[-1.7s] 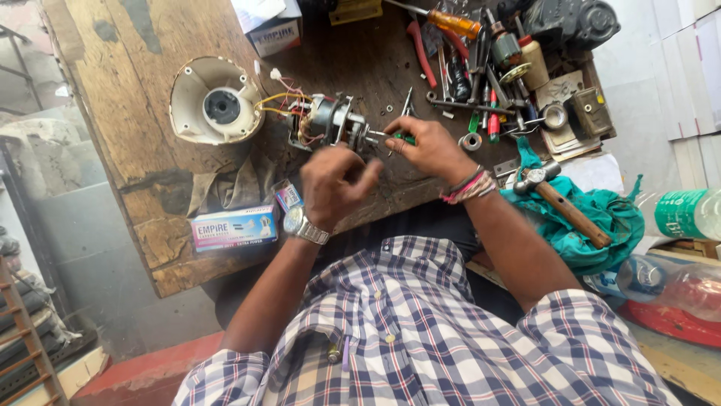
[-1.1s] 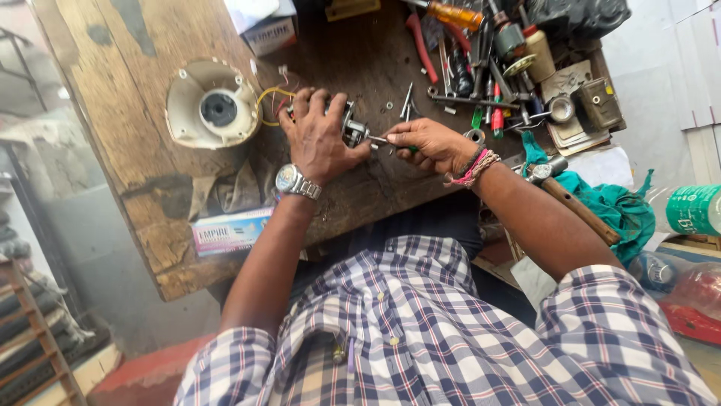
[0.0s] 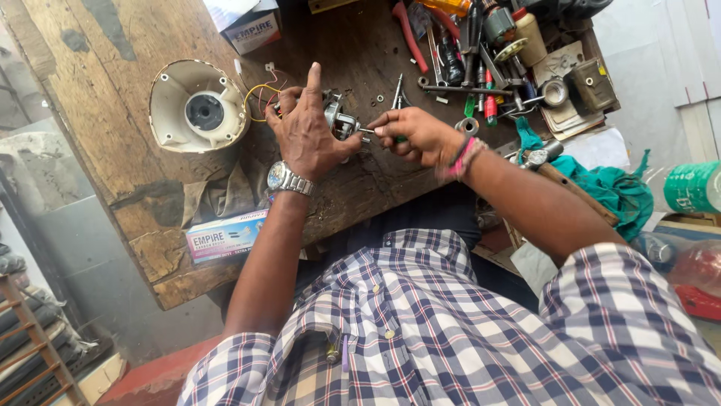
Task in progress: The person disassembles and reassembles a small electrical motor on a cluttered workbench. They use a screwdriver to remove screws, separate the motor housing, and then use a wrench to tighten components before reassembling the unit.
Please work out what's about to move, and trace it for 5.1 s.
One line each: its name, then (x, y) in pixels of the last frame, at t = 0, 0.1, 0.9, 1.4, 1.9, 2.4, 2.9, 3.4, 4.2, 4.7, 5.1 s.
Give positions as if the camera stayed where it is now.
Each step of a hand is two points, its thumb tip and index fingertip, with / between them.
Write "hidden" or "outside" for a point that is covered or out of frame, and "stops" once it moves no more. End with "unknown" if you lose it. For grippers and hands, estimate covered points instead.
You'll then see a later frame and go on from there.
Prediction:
small electric motor with wires: (327, 116) (334, 124) (321, 92) (341, 139) (340, 151) (344, 147) (341, 140) (340, 139) (339, 137) (344, 139) (338, 135)
small green screwdriver: (389, 135) (398, 150) (363, 88) (413, 166) (420, 170) stops
long steel bolt: (401, 100) (401, 100) (401, 100) (401, 100) (401, 100) (398, 122) (365, 136) (363, 135) (357, 134) stops
left hand: (359, 138)/(311, 64) (362, 144)/(317, 71) (351, 118)/(308, 45) (366, 159)/(325, 94) (364, 169)/(316, 112) (371, 169)/(322, 106) (368, 162)/(326, 109) (368, 162)/(316, 102) (365, 160)/(315, 97) stops
right hand: (379, 132)/(373, 128) (382, 136)/(377, 125) (367, 117)/(360, 110) (404, 171)/(396, 152) (411, 127)/(403, 124) (419, 124)/(423, 117) (391, 150)/(394, 145) (388, 148)/(392, 142) (376, 141)/(375, 136) (372, 139)/(369, 137) (367, 126)/(371, 121)

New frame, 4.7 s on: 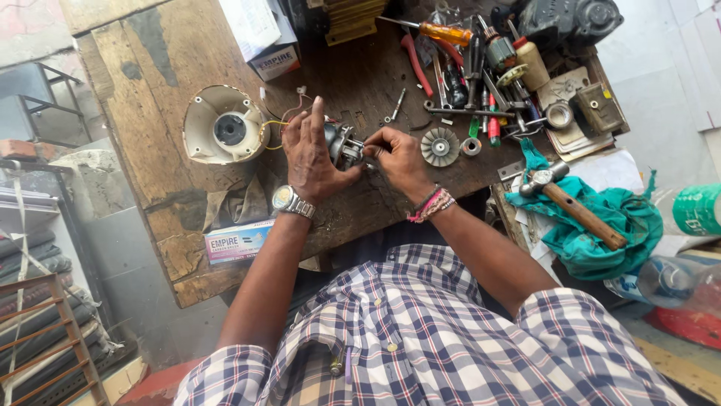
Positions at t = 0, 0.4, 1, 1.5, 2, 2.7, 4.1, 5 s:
left hand: (357, 165)/(312, 98) (357, 163)/(308, 96) (346, 165)/(302, 101) (351, 170)/(299, 108) (353, 158)/(299, 91) (348, 158)/(317, 85) stops
right hand: (365, 145)/(362, 142) (359, 131)/(364, 127) (342, 135)/(350, 137) (376, 126)/(400, 81) (387, 140)/(398, 102) (386, 168)/(388, 159) (527, 133)/(533, 124) (501, 162)/(518, 147)

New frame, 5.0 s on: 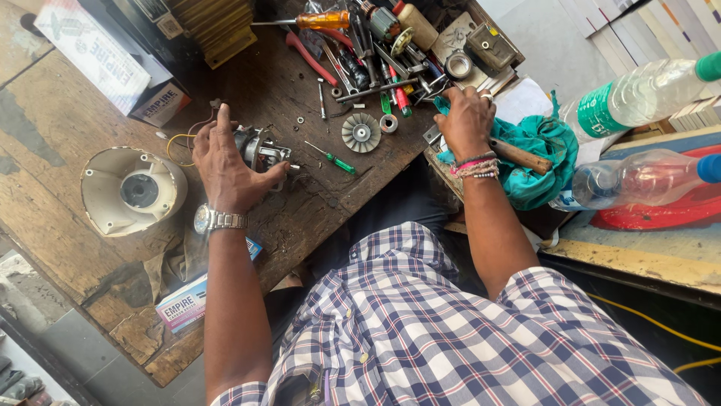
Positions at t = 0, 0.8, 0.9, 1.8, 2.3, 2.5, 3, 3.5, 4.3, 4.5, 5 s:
orange-handled screwdriver: (312, 21) (312, 21) (312, 21) (315, 20) (311, 83) (318, 87) stops
motor armature rotor: (384, 24) (384, 24) (384, 24) (384, 24) (384, 24) (384, 24) (378, 14) (289, 73) (274, 95) stops
beige oil bottle with red cap: (416, 25) (416, 25) (416, 25) (416, 25) (416, 25) (416, 25) (416, 25) (416, 25) (416, 25) (416, 25) (423, 5)
right hand: (436, 116)/(447, 96) (433, 93)/(437, 89) (417, 91)/(421, 86) (338, 36)/(329, 9) (326, 108)/(327, 82) (332, 86)/(340, 63) (369, 32)/outside (273, 77)/(281, 38) (400, 44)/(401, 39) (391, 29)/(381, 26) (387, 25)/(395, 33)

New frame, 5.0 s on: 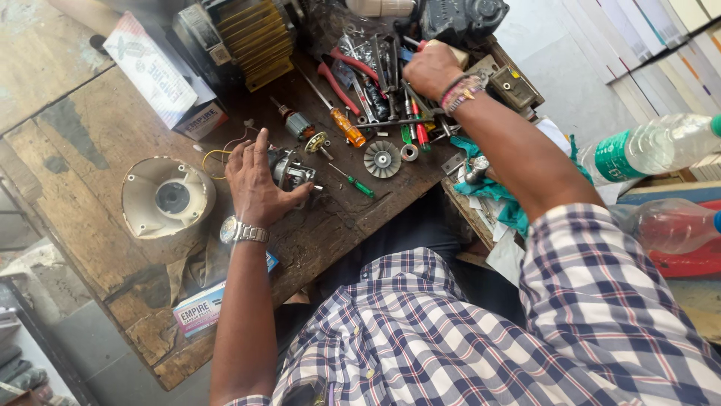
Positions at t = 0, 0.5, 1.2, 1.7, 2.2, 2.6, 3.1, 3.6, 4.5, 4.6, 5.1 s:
silver T-handle socket wrench: hidden (399, 53) (347, 169) (331, 172) (324, 174) (331, 179) (324, 175) (330, 175) stops
beige oil bottle with red cap: (448, 53) (449, 61) (449, 72) stops
right hand: (413, 67)/(420, 75) (410, 35)/(419, 27) (358, 181)/(356, 166) (344, 181)/(343, 170) (341, 182)/(335, 162) (352, 193)/(344, 156) (339, 181)/(339, 166) (342, 184)/(342, 175) (349, 188)/(351, 174) (352, 186)/(355, 176) (352, 186)/(356, 179)

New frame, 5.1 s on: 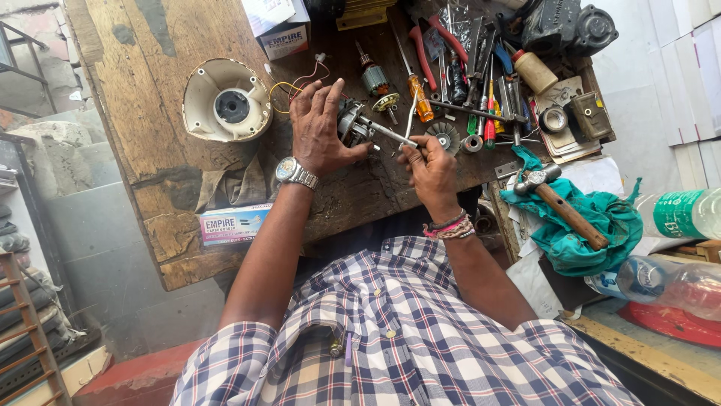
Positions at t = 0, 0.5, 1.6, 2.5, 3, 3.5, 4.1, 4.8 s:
small electric motor with wires: (344, 122) (337, 123) (333, 124) (332, 121) (319, 114) stops
silver T-handle socket wrench: (390, 133) (380, 133) (374, 139) (371, 127) (360, 118) (367, 119) (359, 118) (365, 122)
left hand: (368, 148)/(339, 79) (360, 147)/(325, 83) (355, 148)/(323, 88) (354, 145)/(319, 84) (345, 135)/(306, 77) stops
right hand: (405, 147)/(407, 144) (398, 145)/(402, 138) (388, 157)/(397, 147) (397, 138)/(399, 153) (384, 134)/(392, 123) stops

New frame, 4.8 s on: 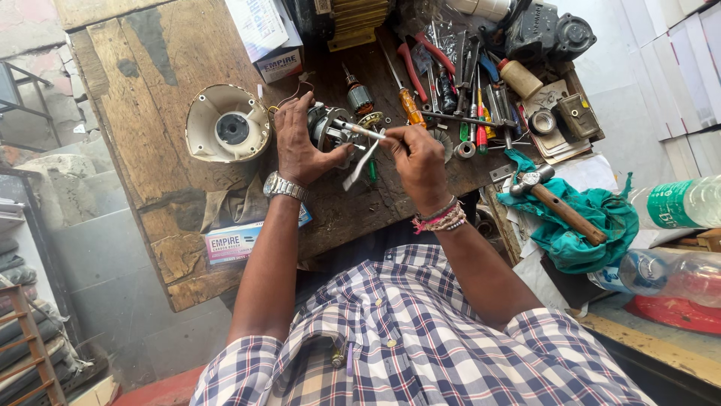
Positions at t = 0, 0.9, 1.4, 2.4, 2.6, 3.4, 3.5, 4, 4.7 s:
silver T-handle socket wrench: (365, 132) (368, 132) (363, 133) (377, 125) (378, 126) (401, 160) (394, 174) (365, 127) (362, 129)
right hand: (382, 139)/(387, 131) (384, 144)/(386, 127) (381, 147)/(386, 136) (385, 154)/(394, 121) (390, 145)/(390, 119) (412, 170)/(419, 164) (403, 184)/(404, 170) (386, 136)/(387, 126) (384, 140)/(375, 124)

